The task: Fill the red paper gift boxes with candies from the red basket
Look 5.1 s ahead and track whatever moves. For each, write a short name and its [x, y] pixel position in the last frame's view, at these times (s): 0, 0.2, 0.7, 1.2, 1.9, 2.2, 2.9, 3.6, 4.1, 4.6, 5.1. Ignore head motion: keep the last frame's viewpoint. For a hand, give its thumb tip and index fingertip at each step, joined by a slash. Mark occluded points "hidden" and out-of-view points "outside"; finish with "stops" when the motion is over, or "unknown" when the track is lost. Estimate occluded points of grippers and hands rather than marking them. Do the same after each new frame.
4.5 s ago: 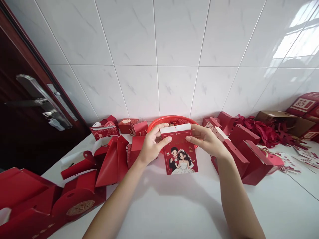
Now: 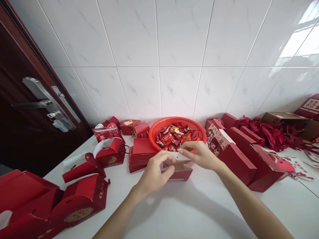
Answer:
red and gold candy packet: [175, 131] [175, 131] [175, 131] [175, 131] [175, 131] [175, 131] [175, 131] [175, 131] [176, 130] [176, 129] [177, 123]
handful of small dark red candies: hidden hidden hidden [183, 143] [187, 133] [187, 133] [189, 132] [190, 132] [195, 131] stops
left hand: [171, 166]/[175, 165] [175, 170]/[181, 166] [174, 140]/[178, 134] [178, 157]/[180, 154] [171, 155]/[172, 151] [174, 151]/[173, 149] [179, 129]/[179, 131] [174, 134]/[177, 136] [171, 130]/[174, 129] [176, 134]/[176, 134] [180, 122]/[176, 124]
right hand: [180, 148]/[183, 156] [186, 130]/[186, 136] [183, 152]/[177, 150] [187, 147]/[182, 146] [185, 134]/[186, 134] [185, 132]/[184, 133] unknown

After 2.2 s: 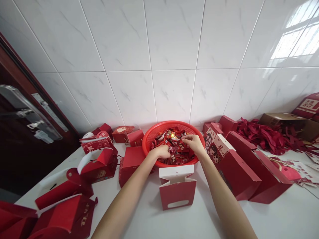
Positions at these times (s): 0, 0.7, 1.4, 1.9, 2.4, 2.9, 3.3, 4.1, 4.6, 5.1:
red gift box with oval window: [177, 189] [177, 189] [177, 189] [177, 189] [177, 189] [177, 189] [177, 189] [179, 194] [179, 195] [178, 198]
red and gold candy packet: [172, 135] [172, 135] [172, 135] [173, 135] [172, 135] [173, 129] [175, 130] [179, 165] [182, 170] [173, 172]
handful of small dark red candies: [184, 139] [185, 139] [187, 139] [192, 138] [194, 138] [194, 138] [194, 137] [205, 160] [200, 165] [200, 165]
left hand: [170, 160]/[169, 158] [175, 136]/[175, 138] [170, 141]/[174, 143] [167, 136]/[170, 134] [172, 140]/[172, 140] [176, 128]/[172, 130] [175, 130]/[174, 125] [173, 182]/[178, 168] [174, 185]/[174, 164] [173, 186]/[175, 165]

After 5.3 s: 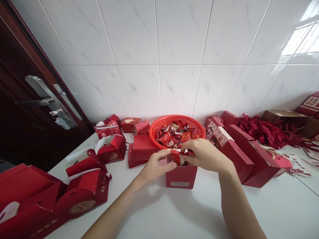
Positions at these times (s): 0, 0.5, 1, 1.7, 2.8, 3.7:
red and gold candy packet: [177, 156] [177, 143] [163, 176] [166, 182] [182, 146] [188, 143]
handful of small dark red candies: [200, 146] [200, 144] [186, 150] [187, 148] hidden hidden
left hand: [177, 164]/[180, 152] [178, 149]/[178, 142] [160, 175]/[170, 167] [165, 181]/[165, 183] [180, 150]/[181, 145] [185, 145]/[180, 154]
right hand: [185, 155]/[186, 159] [187, 146]/[188, 147] [176, 153]/[181, 156] [179, 150]/[178, 150] [181, 158]/[177, 143] [186, 151]/[183, 141]

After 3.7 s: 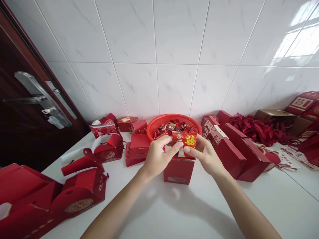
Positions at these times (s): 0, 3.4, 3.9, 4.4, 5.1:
red gift box with oval window: [178, 170] [176, 171] [176, 171] [177, 168] [179, 163]
red and gold candy packet: [185, 140] hidden hidden hidden [179, 173]
left hand: [183, 142]/[178, 151] [173, 162]/[178, 153] [173, 162]/[177, 153] [175, 161]/[178, 153] [173, 151]/[174, 144]

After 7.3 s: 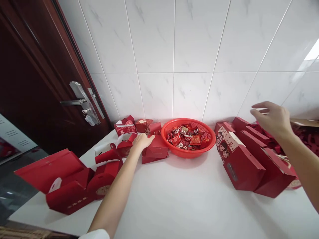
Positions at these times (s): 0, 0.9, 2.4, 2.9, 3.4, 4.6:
red gift box with oval window: [156, 145] [179, 157] [184, 174] stops
handful of red candy packets: hidden hidden [192, 129] [201, 125] [201, 126] [203, 127]
left hand: [153, 138]/[149, 142] [185, 169]/[188, 178] [178, 135]/[180, 135] [191, 137]/[192, 138] [189, 132]/[188, 131] [187, 129]/[183, 129]

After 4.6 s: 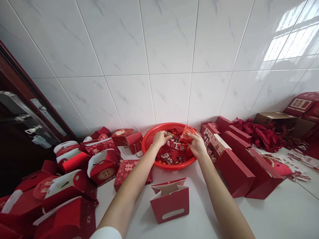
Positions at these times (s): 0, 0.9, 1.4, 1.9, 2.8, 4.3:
red gift box with oval window: [170, 201] [170, 201] [170, 201] [170, 201] [170, 201] [169, 188]
left hand: [172, 137]/[168, 136] [176, 152]/[179, 147] [175, 144]/[175, 145] [176, 135]/[177, 133] [186, 142]/[185, 141] [160, 176]/[165, 170]

